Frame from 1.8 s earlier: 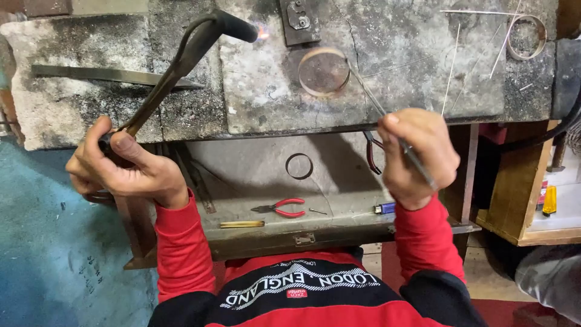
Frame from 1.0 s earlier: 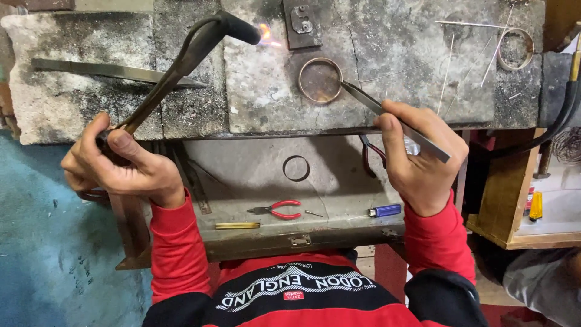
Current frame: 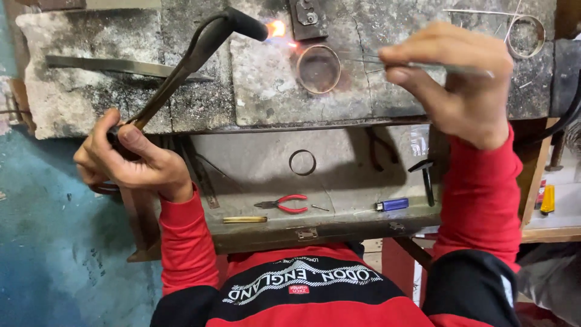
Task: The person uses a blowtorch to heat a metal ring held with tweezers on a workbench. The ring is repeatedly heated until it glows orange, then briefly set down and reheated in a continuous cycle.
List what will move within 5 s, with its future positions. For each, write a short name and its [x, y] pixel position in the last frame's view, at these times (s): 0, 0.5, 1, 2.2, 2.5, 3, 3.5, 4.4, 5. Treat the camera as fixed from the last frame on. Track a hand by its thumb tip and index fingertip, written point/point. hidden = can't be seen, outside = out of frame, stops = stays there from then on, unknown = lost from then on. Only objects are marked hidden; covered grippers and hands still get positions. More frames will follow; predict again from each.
blowtorch: [174, 82] [169, 76] [167, 79] [212, 88] [203, 102] [201, 105] [202, 110] [210, 80] [201, 105]
metal tweezers: [416, 64] [384, 128] [382, 87] [364, 131] [365, 130] [373, 127] [355, 133] stops
left hand: [120, 133]/[118, 114] [116, 128]/[111, 111] [113, 132]/[108, 114] [150, 133]/[135, 117] [136, 147]/[124, 128] [135, 151]/[121, 133] [131, 154]/[121, 136] [137, 126]/[117, 106] [125, 152]/[97, 127]
right hand: [381, 73]/[385, 55] [387, 131]/[385, 125] [378, 90]/[379, 82] [362, 141]/[365, 132] [365, 139]/[368, 130] [380, 135]/[379, 124] [356, 137]/[355, 138] stops

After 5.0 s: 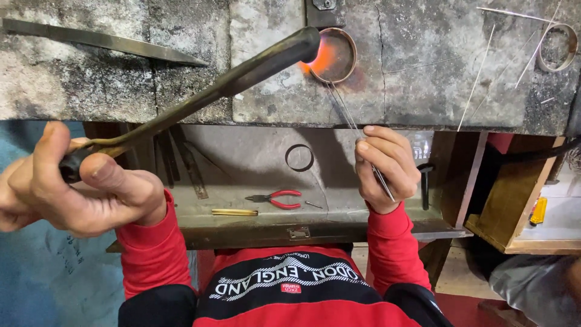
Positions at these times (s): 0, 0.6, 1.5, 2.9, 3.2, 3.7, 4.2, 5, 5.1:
blowtorch: [191, 105] [203, 117] [198, 77] [207, 59] [197, 69] [200, 105] [211, 112] [212, 57] [206, 61]
left hand: [92, 166]/[58, 128] [101, 171]/[75, 132] [99, 138]/[64, 102] [117, 115]/[90, 82] [93, 133]/[73, 101] [101, 159]/[83, 128] [112, 159]/[100, 130] [116, 110]/[91, 74] [111, 118]/[85, 84]

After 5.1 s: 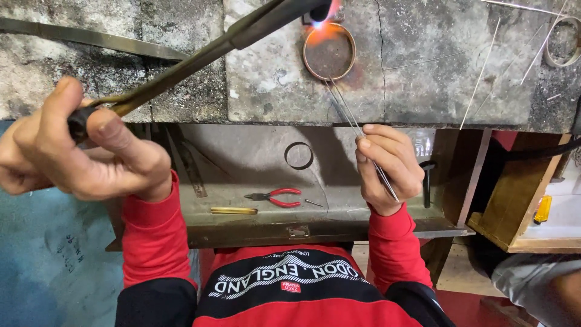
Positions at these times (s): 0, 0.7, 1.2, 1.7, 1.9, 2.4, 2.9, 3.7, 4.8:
blowtorch: [198, 61] [211, 111] [185, 55] [194, 82] [192, 86] [101, 61] [107, 59] [106, 59] [113, 55]
metal tweezers: [364, 141] [364, 142] [363, 140] [393, 134] [406, 103] [402, 153] [415, 76] [418, 119] [409, 149]
wide copper-colored metal ring: [329, 52] [329, 52] [329, 52] [329, 52] [329, 52] [326, 84] [330, 73] [336, 76] [344, 76]
left hand: [98, 122]/[73, 86] [104, 159]/[89, 127] [87, 116]/[65, 81] [86, 138]/[73, 105] [91, 143]/[75, 106] [25, 138]/[15, 105] [34, 139]/[25, 108] [29, 138]/[24, 109] [36, 137]/[33, 107]
right hand: [360, 146]/[361, 144] [360, 144]/[361, 145] [359, 145]/[361, 144] [391, 145]/[397, 129] [401, 107]/[406, 91] [410, 140]/[402, 142] [400, 58]/[395, 66] [418, 104]/[413, 105] [398, 150]/[404, 146]

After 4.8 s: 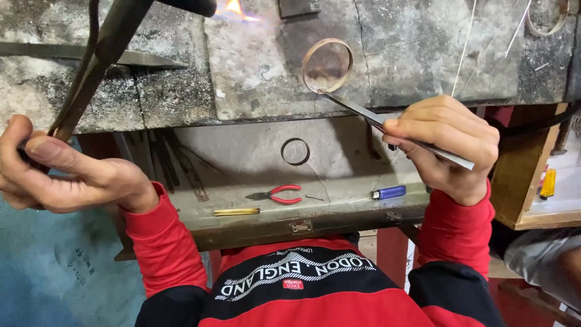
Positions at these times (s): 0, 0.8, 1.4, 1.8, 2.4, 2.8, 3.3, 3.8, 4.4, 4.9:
blowtorch: [98, 64] [105, 66] [115, 71] [187, 67] [204, 68] [197, 69] [201, 65] [197, 68] [176, 87] [176, 90]
metal tweezers: [396, 130] [388, 129] [402, 104] [377, 126] [371, 125] [365, 125] [362, 124] [366, 124] stops
wide copper-colored metal ring: [327, 65] [323, 58] [311, 45] stops
left hand: [30, 147]/[27, 120] [37, 150]/[29, 122] [49, 151]/[36, 126] [103, 130]/[92, 103] [118, 128]/[104, 102] [112, 132]/[98, 106] [120, 129]/[101, 102] [117, 132]/[97, 107] [88, 155]/[71, 132] [91, 158]/[71, 133]
right hand: [386, 132]/[391, 127] [368, 128]/[373, 122] [412, 111]/[416, 103] [383, 138]/[389, 125] [374, 138]/[377, 128] [368, 136]/[370, 128] [365, 137]/[367, 128] [368, 136]/[372, 129] stops

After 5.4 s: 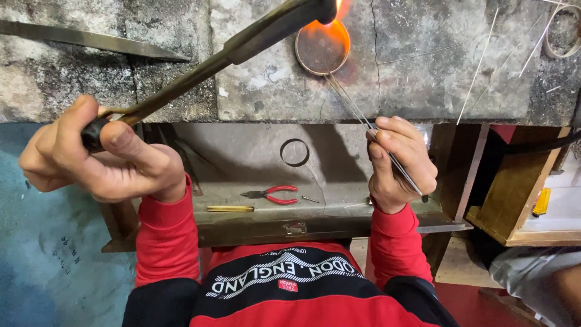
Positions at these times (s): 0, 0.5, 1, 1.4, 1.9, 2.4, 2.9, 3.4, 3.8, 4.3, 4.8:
blowtorch: [207, 69] [218, 77] [225, 92] [207, 67] [166, 80] [167, 90] [226, 73] [174, 74] [169, 96] [173, 108] [171, 103]
left hand: [109, 132]/[88, 102] [117, 133]/[99, 103] [117, 141]/[109, 112] [109, 130]/[90, 96] [68, 155]/[47, 126] [68, 160]/[50, 131] [121, 127]/[104, 99] [71, 146]/[48, 117] [64, 167]/[43, 140] [68, 177]/[53, 147] [70, 167]/[55, 140]

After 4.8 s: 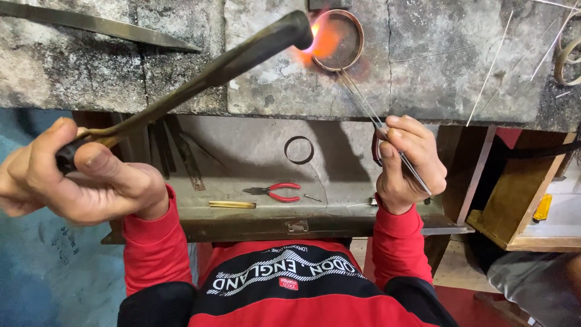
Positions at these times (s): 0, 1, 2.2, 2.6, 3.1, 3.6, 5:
blowtorch: [184, 93] [238, 86] [124, 53] [125, 60] [144, 71] [199, 108] [196, 82]
metal tweezers: [385, 133] [385, 133] [412, 125] [404, 128] [394, 115] [381, 139] [377, 135]
wide copper-colored metal ring: [337, 40] [337, 40] [360, 48] [362, 47] [336, 45] stops
left hand: [82, 153]/[66, 126] [132, 132]/[117, 104] [39, 147]/[21, 117] [40, 149]/[21, 121] [57, 148]/[37, 119] [102, 160]/[91, 133] [97, 153]/[72, 121]
right hand: [389, 146]/[392, 136] [386, 149]/[392, 138] [412, 153]/[420, 142] [402, 150]/[407, 145] [393, 131]/[403, 116] [381, 148]/[387, 143] [378, 140]/[382, 139]

